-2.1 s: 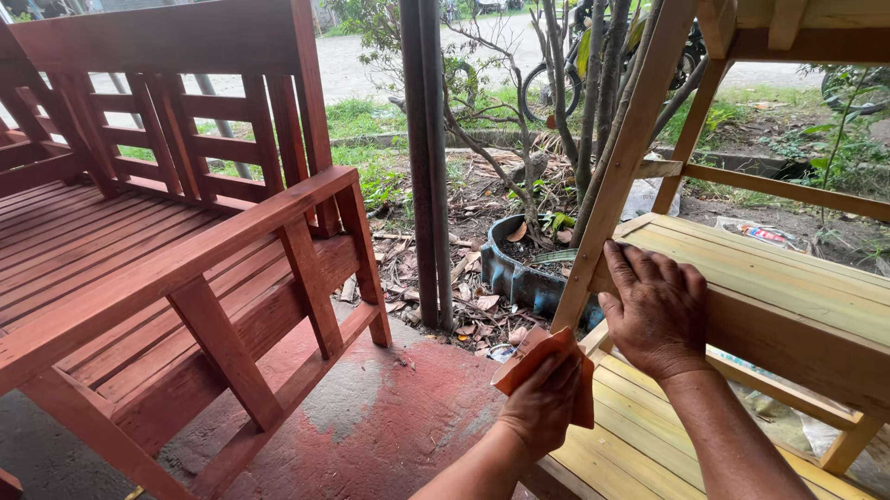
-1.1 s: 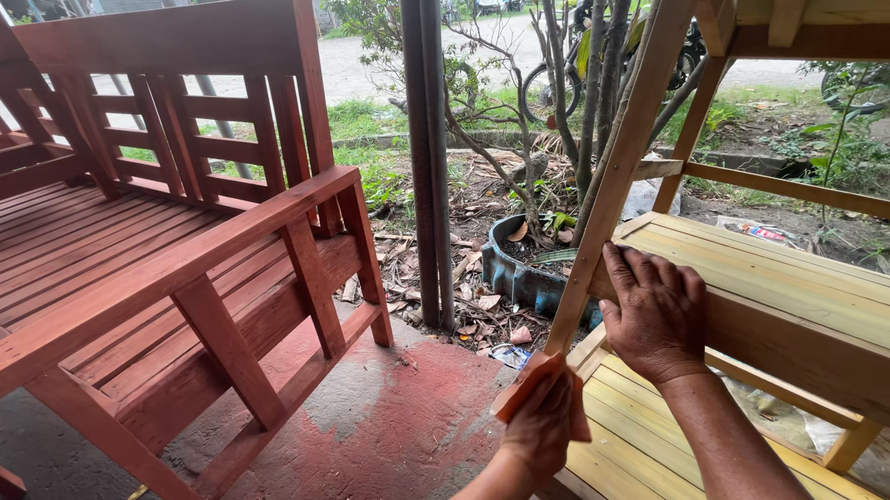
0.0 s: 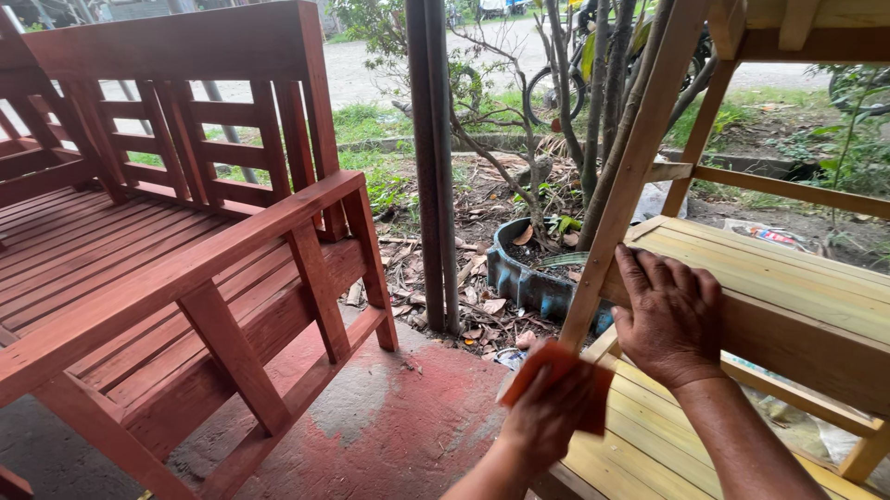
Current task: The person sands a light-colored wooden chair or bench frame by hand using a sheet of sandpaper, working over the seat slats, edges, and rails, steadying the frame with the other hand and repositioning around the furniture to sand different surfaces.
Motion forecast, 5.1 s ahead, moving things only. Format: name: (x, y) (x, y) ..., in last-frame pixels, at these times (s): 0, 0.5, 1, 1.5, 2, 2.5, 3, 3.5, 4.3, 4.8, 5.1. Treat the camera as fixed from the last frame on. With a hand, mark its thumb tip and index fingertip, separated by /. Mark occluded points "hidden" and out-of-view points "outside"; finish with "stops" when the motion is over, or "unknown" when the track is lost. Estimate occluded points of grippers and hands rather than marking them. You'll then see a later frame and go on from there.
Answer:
orange sandpaper sheet: (559, 383) (542, 419) (537, 425) (534, 429) (563, 373) (570, 387) (550, 389) (560, 358) (568, 350) (567, 340) (566, 374)
left hand: (586, 415)/(611, 369) (574, 450)/(603, 400) (569, 458)/(592, 403) (570, 453)/(594, 395) (608, 392)/(595, 330) (587, 417)/(612, 365) (587, 410)/(574, 346) (590, 370)/(587, 315) (589, 386)/(615, 334) (586, 372)/(622, 325) (598, 405)/(618, 352)
right hand: (615, 311)/(622, 249) (618, 307)/(624, 246) (622, 305)/(626, 245) (622, 306)/(626, 246) (618, 307)/(625, 244) (611, 314)/(618, 248) (613, 325)/(619, 258) (612, 309)/(619, 253) (614, 303)/(625, 243) (615, 296)/(627, 238) (609, 277)/(621, 234)

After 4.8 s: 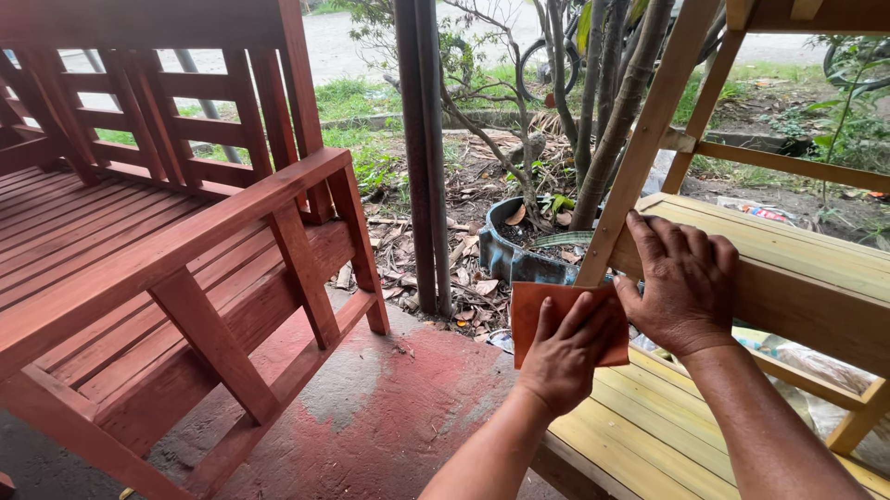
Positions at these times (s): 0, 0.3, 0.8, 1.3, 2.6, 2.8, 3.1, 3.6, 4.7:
orange sandpaper sheet: (569, 325) (569, 360) (601, 331) (591, 322) (575, 340) (564, 370) (582, 337) (574, 353) (561, 352)
left hand: (589, 358)/(627, 309) (602, 392)/(623, 337) (607, 274)/(619, 277) (552, 331)/(577, 309) (591, 387)/(627, 339) (587, 407)/(618, 369) (606, 385)/(612, 336) (596, 395)/(611, 340) (577, 401)/(597, 356)
right hand: (619, 278)/(634, 216) (614, 259)/(628, 213) (603, 278)/(609, 258) (614, 266)/(630, 266) (611, 275)/(623, 229) (610, 272)/(623, 226) (606, 277)/(622, 227) (605, 294)/(623, 229) (613, 294)/(627, 228)

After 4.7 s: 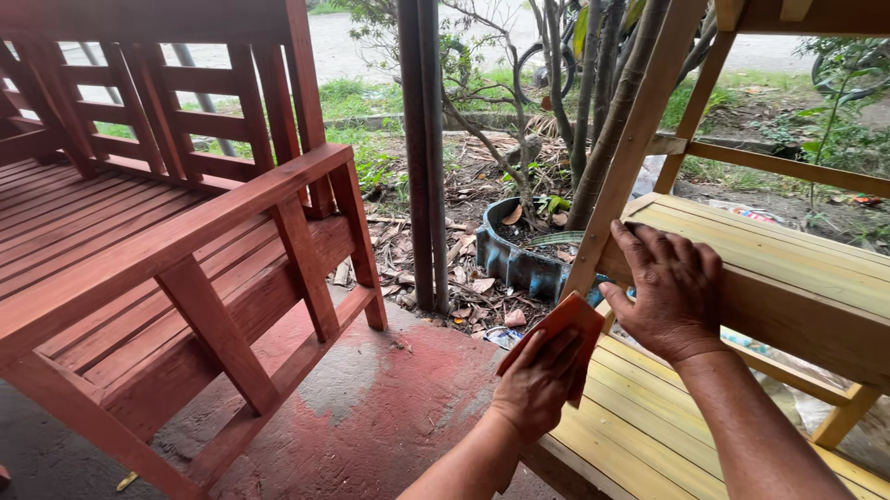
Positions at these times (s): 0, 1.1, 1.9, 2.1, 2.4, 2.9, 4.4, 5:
orange sandpaper sheet: (555, 343) (520, 358) (488, 431) (511, 379) (484, 439) (478, 442) (530, 342) (505, 409)
left hand: (569, 389)/(588, 346) (550, 366)/(532, 331) (495, 395)/(473, 373) (530, 373)/(504, 349) (487, 399)/(473, 384) (489, 409)/(466, 388) (546, 359)/(536, 328) (513, 395)/(511, 391)
right hand: (604, 288)/(617, 226) (610, 285)/(619, 225) (601, 296)/(569, 261) (600, 299)/(570, 261) (604, 291)/(573, 258) (600, 297)/(578, 253) (549, 281)/(590, 267) (554, 285)/(609, 263)

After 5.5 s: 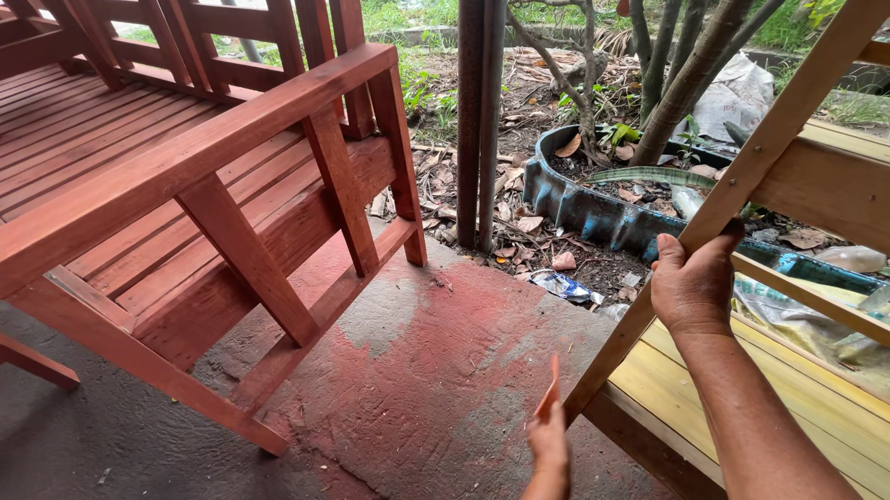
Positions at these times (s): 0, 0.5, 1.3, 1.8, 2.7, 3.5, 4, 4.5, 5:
orange sandpaper sheet: (549, 390) (549, 400) (567, 358) (563, 357) (564, 365) (551, 381) (592, 327) (618, 302) (655, 271)
left hand: (561, 374)/(561, 374) (561, 376)/(562, 381) (572, 336)/(547, 313) (576, 353)/(550, 330) (582, 358)/(548, 326) (570, 346)/(539, 327) (628, 313)/(595, 279) (643, 305)/(638, 265) (690, 292)/(690, 238)
right hand: (661, 226)/(730, 201) (656, 232)/(727, 201) (656, 225)/(728, 191) (653, 229)/(720, 196) (662, 225)/(727, 193) (653, 226)/(711, 200) (651, 220)/(716, 200) (732, 229)/(677, 235) outside

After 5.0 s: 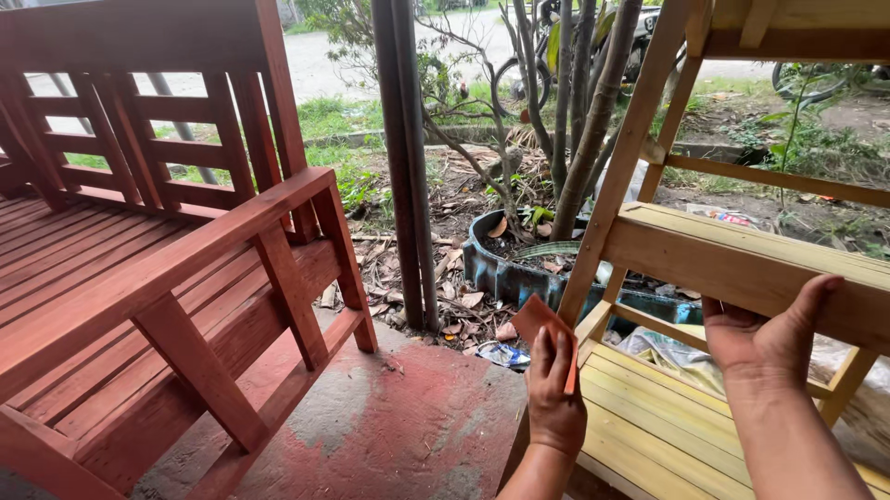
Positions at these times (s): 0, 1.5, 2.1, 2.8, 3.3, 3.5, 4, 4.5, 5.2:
orange sandpaper sheet: (547, 336) (707, 286) (638, 268) (657, 285) (646, 290) (838, 353) (786, 324) (698, 291) (715, 312)
left hand: (574, 349)/(565, 308) (723, 334)/(759, 285) (683, 312)/(709, 243) (730, 294)/(731, 295) (722, 295)/(709, 311) outside (836, 365)/(845, 317) (733, 347)/(775, 287) (770, 367)/(806, 305)
right hand: (856, 266)/(793, 248) outside/(855, 321) outside outside outside outside outside outside outside

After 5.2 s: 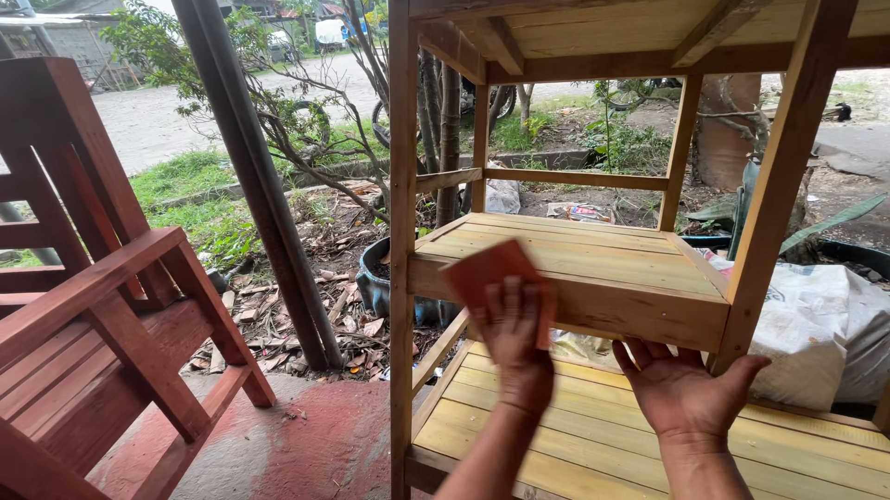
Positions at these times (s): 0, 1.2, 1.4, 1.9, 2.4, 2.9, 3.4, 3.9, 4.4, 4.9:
orange sandpaper sheet: (499, 289) (516, 285) (518, 308) (605, 325) (470, 318) (466, 340) (488, 363) (649, 397) (527, 372) (568, 396)
left hand: (543, 322)/(549, 270) (548, 277)/(545, 277) (565, 305)/(557, 309) (652, 352)/(653, 342) (534, 309)/(533, 314) (530, 325)/(519, 319) (555, 383)/(565, 342) (713, 423)/(715, 407) (581, 373)/(571, 357) (547, 341)/(556, 330)
right hand: (777, 358)/(679, 310) (720, 328)/(772, 328) (721, 348)/(758, 348) (785, 366)/(752, 352) (781, 416)/(759, 395) outside/(778, 448) (809, 499)/(772, 467) (798, 499)/(758, 472) outside/(842, 498) (626, 379)/(670, 325)

